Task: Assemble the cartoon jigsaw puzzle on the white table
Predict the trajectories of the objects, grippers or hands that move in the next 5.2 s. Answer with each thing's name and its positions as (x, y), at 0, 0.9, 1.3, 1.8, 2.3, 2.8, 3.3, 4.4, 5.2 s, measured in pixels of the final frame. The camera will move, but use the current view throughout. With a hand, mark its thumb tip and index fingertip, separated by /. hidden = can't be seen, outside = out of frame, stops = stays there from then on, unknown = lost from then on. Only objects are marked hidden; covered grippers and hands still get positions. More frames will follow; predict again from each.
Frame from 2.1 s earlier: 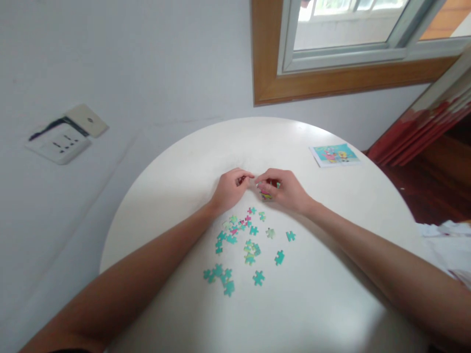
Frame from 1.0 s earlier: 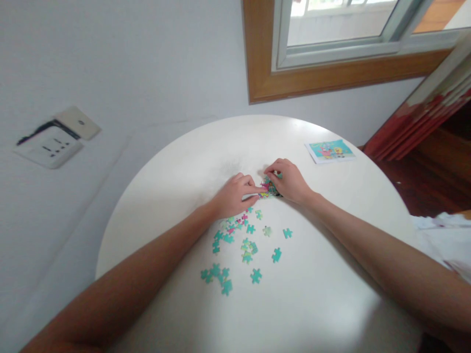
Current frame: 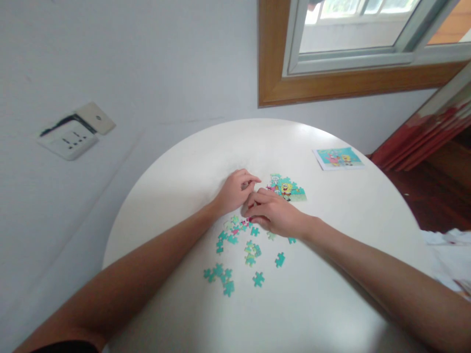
teal jigsaw piece with pink tip: (244, 224) (257, 186) (265, 184) (263, 184) (272, 177) (272, 181) (273, 181) hidden hidden
left hand: (253, 183)/(261, 183) (254, 180)/(260, 180) (258, 183)/(258, 188) (258, 182)/(258, 188) (266, 201)/(276, 197) (266, 201)/(277, 198) (262, 193)/(276, 191) (248, 183)/(258, 184) (248, 183)/(259, 185)
right hand: (249, 220)/(245, 222) (262, 187)/(259, 187) (267, 181)/(266, 181) (265, 186)/(259, 184) (276, 175)/(272, 174) (272, 179)/(268, 178) (291, 174)/(277, 174) (253, 218)/(248, 223) (255, 218)/(250, 222)

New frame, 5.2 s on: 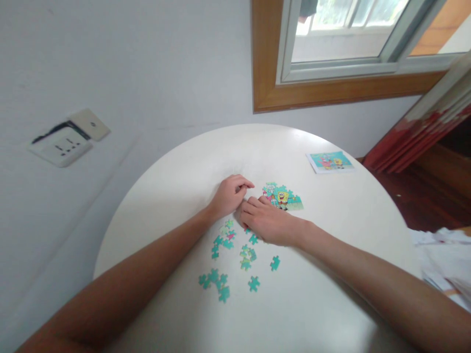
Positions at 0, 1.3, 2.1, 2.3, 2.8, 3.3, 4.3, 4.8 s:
teal jigsaw piece with pink patch: (252, 217) (252, 217) (252, 217) (252, 217) (252, 217) (253, 218) (262, 187) (260, 190)
left hand: (244, 187)/(254, 190) (251, 201)/(266, 207) (251, 197)/(266, 198) (249, 196)/(265, 196) (242, 189)/(257, 185) (243, 189)/(257, 187) (259, 194)/(263, 187) (251, 191)/(260, 193)
right hand: (251, 222)/(245, 227) (265, 189)/(263, 191) (273, 179)/(270, 182) (277, 177)/(273, 180) (256, 209)/(254, 213) (254, 219)/(252, 221) (268, 186)/(264, 184) (265, 188)/(256, 185)

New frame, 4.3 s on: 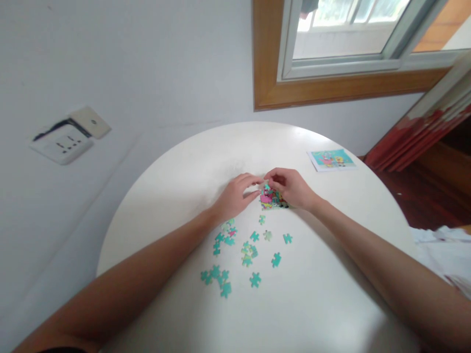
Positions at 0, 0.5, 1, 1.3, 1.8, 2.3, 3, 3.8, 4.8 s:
teal jigsaw piece with pink stripe: (232, 233) (232, 233) (232, 233) (232, 233) (233, 233) (247, 203) (261, 189) stops
left hand: (260, 192)/(264, 184) (252, 188)/(261, 191) (248, 192)/(266, 190) (245, 188)/(262, 182) (241, 184)/(255, 179) (245, 184)/(255, 179) (257, 188)/(260, 190) (259, 192)/(260, 191) (259, 196)/(260, 196)
right hand: (269, 184)/(264, 182) (265, 186)/(257, 183) (278, 174)/(271, 175) (276, 178)/(267, 178) (233, 237)/(234, 234) (251, 207)/(245, 208) (267, 185)/(267, 189) (275, 188)/(270, 188) (275, 189)/(270, 191)

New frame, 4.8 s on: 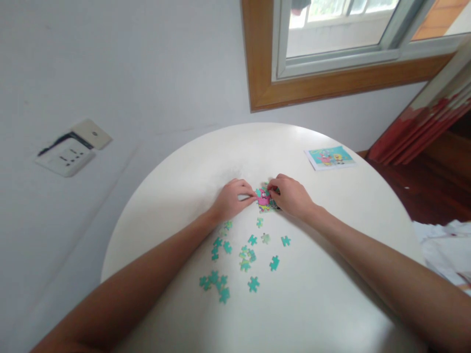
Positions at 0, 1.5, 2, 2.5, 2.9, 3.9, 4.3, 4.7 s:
pale green patterned jigsaw piece: (265, 238) (265, 238) (265, 238) (265, 238) (265, 238) (268, 240) (264, 197) (259, 203)
left hand: (257, 198)/(258, 199) (244, 187)/(253, 187) (244, 187)/(253, 187) (244, 187)/(253, 187) (245, 186)/(253, 186) (244, 187)/(253, 187) (256, 193)/(260, 190) (257, 202)/(258, 201)
right hand: (273, 190)/(268, 193) (259, 205)/(255, 209) (256, 210)/(252, 215) (259, 207)/(253, 211) (274, 192)/(264, 194) (277, 242)/(273, 244) (265, 199)/(269, 201) (263, 194)/(266, 202)

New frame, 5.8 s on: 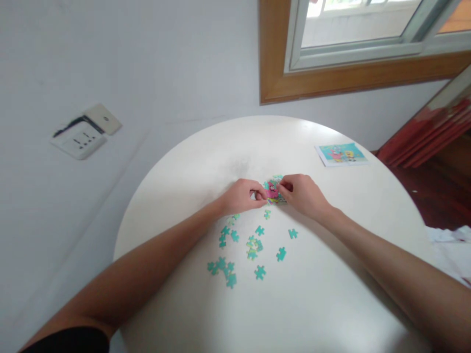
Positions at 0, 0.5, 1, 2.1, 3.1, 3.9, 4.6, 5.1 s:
pale green edge jigsaw piece: (231, 222) (231, 222) (231, 222) (229, 221) (259, 198) (263, 200) (259, 202) (259, 202)
left hand: (265, 202)/(268, 200) (267, 200)/(267, 198) (260, 194)/(257, 195) (229, 226)/(228, 224) (258, 197)/(258, 197) (260, 198)/(261, 198) (248, 181)/(250, 183) (235, 222)/(241, 215)
right hand: (280, 187)/(282, 195) (281, 203)/(274, 197) (276, 191)/(275, 192) (290, 176)/(287, 180) (285, 179)/(283, 185) (273, 196)/(267, 201) (272, 191)/(268, 194) (272, 189)/(271, 195)

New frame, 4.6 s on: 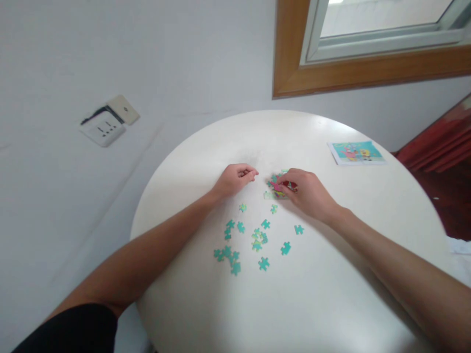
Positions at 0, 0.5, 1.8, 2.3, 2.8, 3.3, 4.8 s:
light green and teal jigsaw piece: (243, 208) (244, 207) (270, 187) (282, 170) (278, 174) (280, 172) hidden
left hand: (256, 174)/(258, 176) (242, 213)/(248, 208) (271, 187)/(271, 184) (275, 207)/(286, 191) (275, 208)/(285, 191) (275, 209)/(286, 190) (256, 182)/(263, 179)
right hand: (280, 186)/(275, 189) (280, 184)/(278, 190) (272, 187)/(271, 184) (283, 165)/(281, 167) (281, 169)/(277, 171) (287, 156)/(285, 159) (283, 195)/(280, 185)

